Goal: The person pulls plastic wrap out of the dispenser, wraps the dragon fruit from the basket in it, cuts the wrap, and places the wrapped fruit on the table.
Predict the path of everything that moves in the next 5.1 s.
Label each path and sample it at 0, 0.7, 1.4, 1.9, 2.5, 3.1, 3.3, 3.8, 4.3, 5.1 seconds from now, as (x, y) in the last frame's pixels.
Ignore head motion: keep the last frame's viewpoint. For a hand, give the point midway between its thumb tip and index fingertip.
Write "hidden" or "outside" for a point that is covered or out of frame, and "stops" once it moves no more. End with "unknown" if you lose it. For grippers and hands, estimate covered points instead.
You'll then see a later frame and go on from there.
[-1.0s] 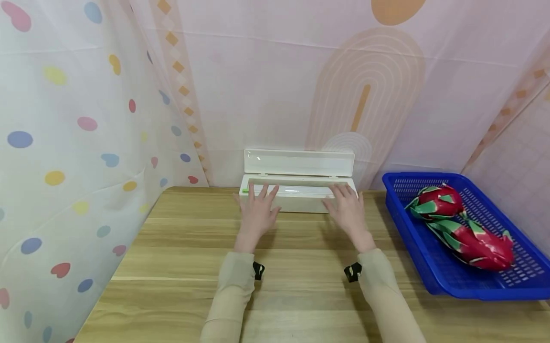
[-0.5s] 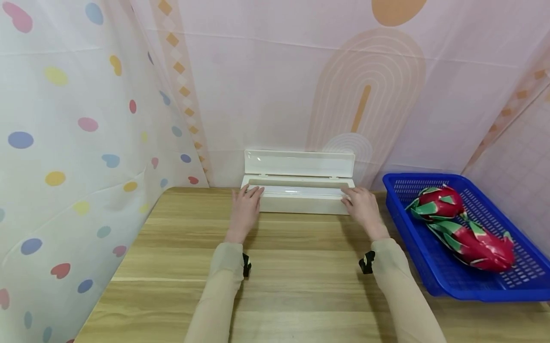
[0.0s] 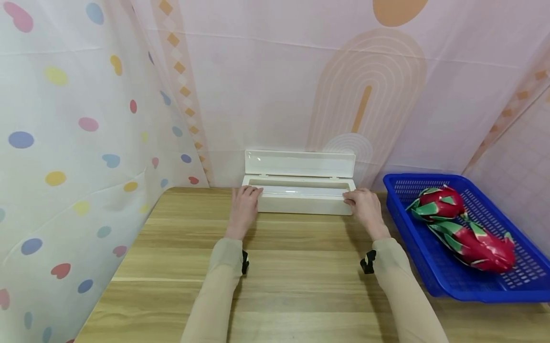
left hand: (247, 193) (245, 193) (246, 191) (249, 189) (250, 189) (250, 185) (249, 184) (250, 181) (250, 178) (249, 172)
right hand: (330, 197) (330, 193) (331, 190) (328, 192) (330, 190) (330, 185) (330, 184) (329, 180) (330, 176) (333, 171)

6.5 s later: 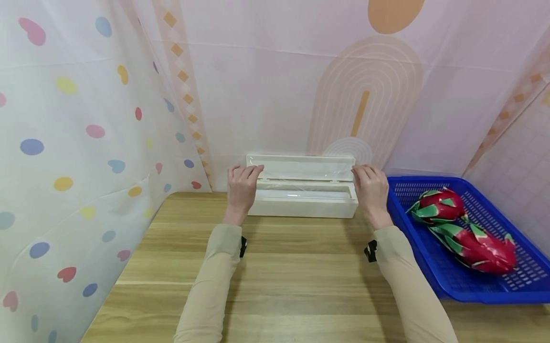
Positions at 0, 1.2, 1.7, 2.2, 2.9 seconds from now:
left hand: (247, 168) (245, 160) (244, 160) (243, 159) (240, 154)
right hand: (340, 168) (345, 160) (337, 171) (348, 161) (354, 154)

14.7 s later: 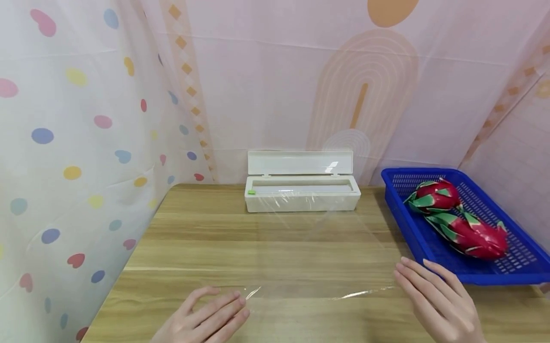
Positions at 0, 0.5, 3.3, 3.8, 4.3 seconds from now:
clear plastic wrap: (313, 250) (313, 260) (308, 264) (308, 267) (309, 269)
left hand: (238, 325) (240, 335) (244, 338) (252, 333) (255, 326)
right hand: (386, 279) (380, 336) (361, 342) outside unknown

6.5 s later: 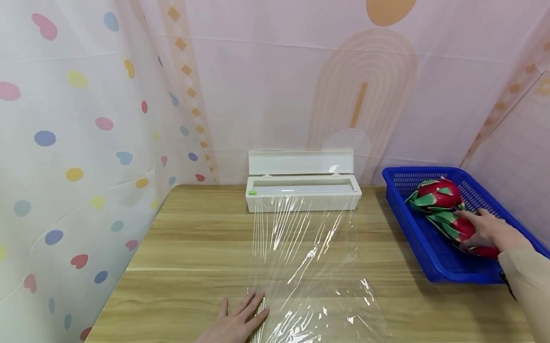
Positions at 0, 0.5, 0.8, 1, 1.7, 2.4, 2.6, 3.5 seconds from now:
long red dragon fruit: (473, 233) (476, 229) (478, 227) (480, 225) (445, 203) (380, 211) (361, 219) (315, 247)

